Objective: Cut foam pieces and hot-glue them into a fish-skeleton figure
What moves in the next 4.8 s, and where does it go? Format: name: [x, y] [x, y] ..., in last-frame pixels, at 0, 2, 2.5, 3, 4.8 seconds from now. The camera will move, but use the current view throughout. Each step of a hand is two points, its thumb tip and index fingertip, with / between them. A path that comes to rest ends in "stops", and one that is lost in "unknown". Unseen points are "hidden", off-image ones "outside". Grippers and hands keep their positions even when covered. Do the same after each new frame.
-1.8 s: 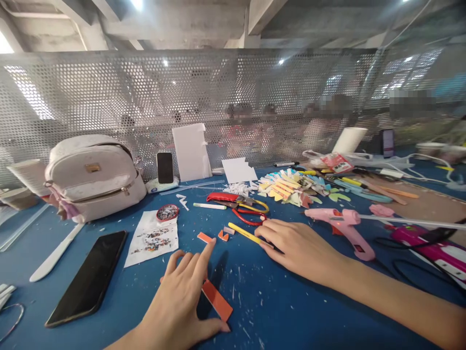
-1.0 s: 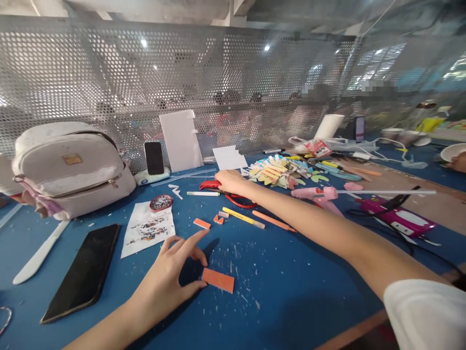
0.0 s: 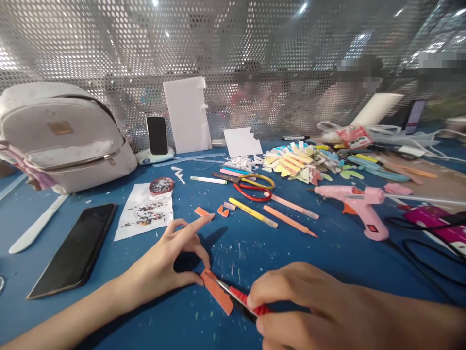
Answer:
long orange foam strip: [217, 292] [218, 290] [220, 294] [222, 294] [226, 290]
left hand: [203, 274]/[213, 217] [203, 272]/[219, 214] [206, 272]/[222, 214] [214, 296]/[226, 251] [222, 291]/[218, 285]

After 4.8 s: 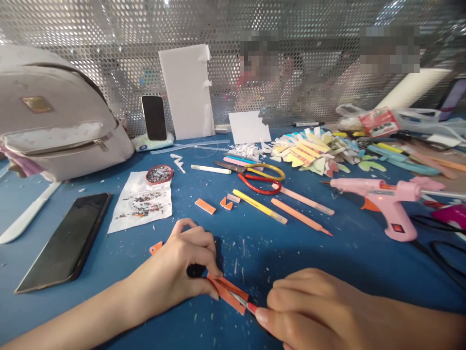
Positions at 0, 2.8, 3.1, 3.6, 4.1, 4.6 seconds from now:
red utility knife: [255, 310] [351, 325] [340, 293] [290, 274] [249, 266] [250, 276]
long orange foam strip: [229, 294] [229, 274] [231, 284] stops
triangular orange foam fish head: [156, 249] [156, 249] [156, 249] [156, 249] [164, 263] [203, 287]
left hand: [224, 293]/[220, 287] [217, 274]/[218, 271] [210, 260]/[225, 269] [151, 258]/[152, 222] [171, 264]/[175, 232] [230, 308]/[213, 250]
right hand: [277, 321]/[272, 334] [343, 320]/[319, 299] [319, 283]/[295, 266] [275, 307]/[270, 274] [242, 322]/[231, 263] [239, 326]/[230, 266]

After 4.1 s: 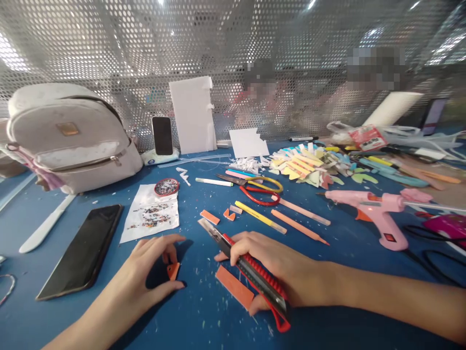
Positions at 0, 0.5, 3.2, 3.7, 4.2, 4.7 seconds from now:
red utility knife: [251, 272] [253, 283] hidden hidden outside outside
triangular orange foam fish head: [173, 271] [210, 294] [213, 298] stops
left hand: [179, 273]/[183, 242] [236, 314]/[218, 258] [224, 291]/[236, 265] [223, 289]/[234, 265] [226, 293]/[233, 272] [226, 294]/[232, 274]

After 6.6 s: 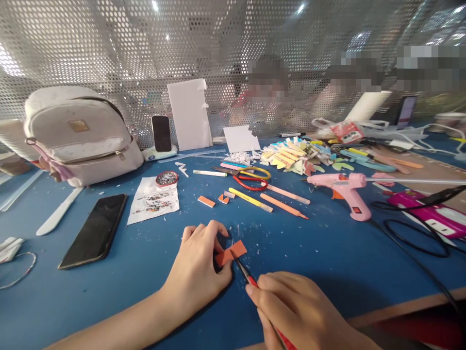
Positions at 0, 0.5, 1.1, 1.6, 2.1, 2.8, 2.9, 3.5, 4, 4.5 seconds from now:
red utility knife: [271, 321] [267, 314] [320, 269] [282, 245] [259, 241] [262, 242] [262, 240] [269, 240] [265, 237] [285, 230]
long orange foam strip: [230, 254] [230, 253] [225, 251] [222, 244] [222, 247] [222, 250] [223, 252] stops
narrow orange foam rib: hidden hidden [249, 252] [249, 252] [246, 248] [242, 243] [242, 241] [243, 240] [236, 247] [236, 247]
left hand: [220, 257]/[227, 241] [220, 258]/[227, 242] [216, 250]/[222, 231] [214, 243]/[220, 224] [215, 247]/[222, 226] [217, 249]/[222, 225] [219, 251]/[225, 227] [209, 269]/[209, 234] [208, 236]/[206, 216] [200, 188]/[207, 175]
right hand: [270, 298]/[251, 301] [275, 304]/[253, 308] [284, 264]/[275, 248] [258, 252]/[251, 232] [243, 242]/[238, 225] [249, 244]/[244, 230] [248, 241]/[243, 227] [256, 243]/[251, 225] [246, 244]/[247, 222] [258, 234]/[259, 216]

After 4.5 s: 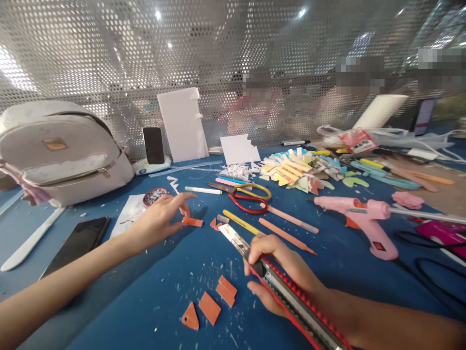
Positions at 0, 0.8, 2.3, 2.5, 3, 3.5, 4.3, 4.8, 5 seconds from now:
red utility knife: [284, 290] [309, 272] [220, 197] [202, 198] [195, 203] stops
long orange foam strip: [210, 308] [210, 308] [210, 308] [210, 308] [210, 308] [210, 308] [223, 306] [217, 300] [217, 302]
triangular orange foam fish head: [190, 317] [190, 317] [190, 317] [190, 317] [190, 317] [197, 311] [206, 299] stops
small orange foam rectangle: [193, 222] [198, 181] stops
notched orange foam fish tail: [215, 225] [218, 227] [243, 285] [243, 285] [243, 285] [243, 285] hidden hidden hidden
narrow orange foam rib: [225, 295] [225, 295] [225, 295] [225, 295] [225, 295] [233, 300] stops
narrow orange foam rib: [228, 286] [228, 286] [228, 286] [228, 286] [228, 286] [239, 295] stops
left hand: [186, 213]/[195, 197] [219, 218]/[211, 210] [189, 323]/[185, 299] [190, 337]/[183, 305] [188, 327]/[189, 306] [199, 314]/[200, 304] [221, 320]/[215, 296] [212, 301]/[212, 292] [210, 303]/[211, 293]
right hand: [250, 282]/[251, 263] [260, 255]/[268, 238] [218, 205]/[239, 209] [203, 202]/[211, 196] [213, 286]/[201, 255] [237, 316]/[232, 290] [228, 324]/[227, 293] [228, 305]/[225, 288] [231, 304]/[227, 291]

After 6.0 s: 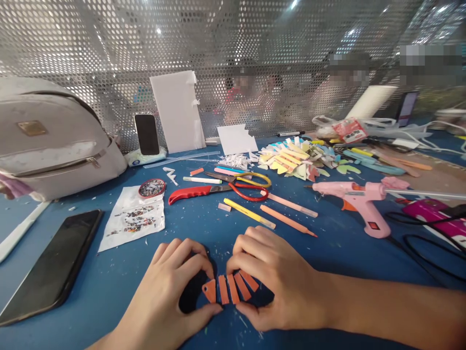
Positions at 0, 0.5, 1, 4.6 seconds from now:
narrow orange foam rib: [242, 286] [242, 285] [243, 283] [244, 275]
narrow orange foam rib: [249, 280] [250, 281] [250, 278] [251, 270]
left hand: [218, 296]/[211, 282] [229, 302]/[213, 279] [227, 309]/[213, 278] unknown
right hand: [238, 297]/[235, 277] [239, 295]/[234, 277] [249, 295]/[239, 274] [277, 244]/[269, 247]

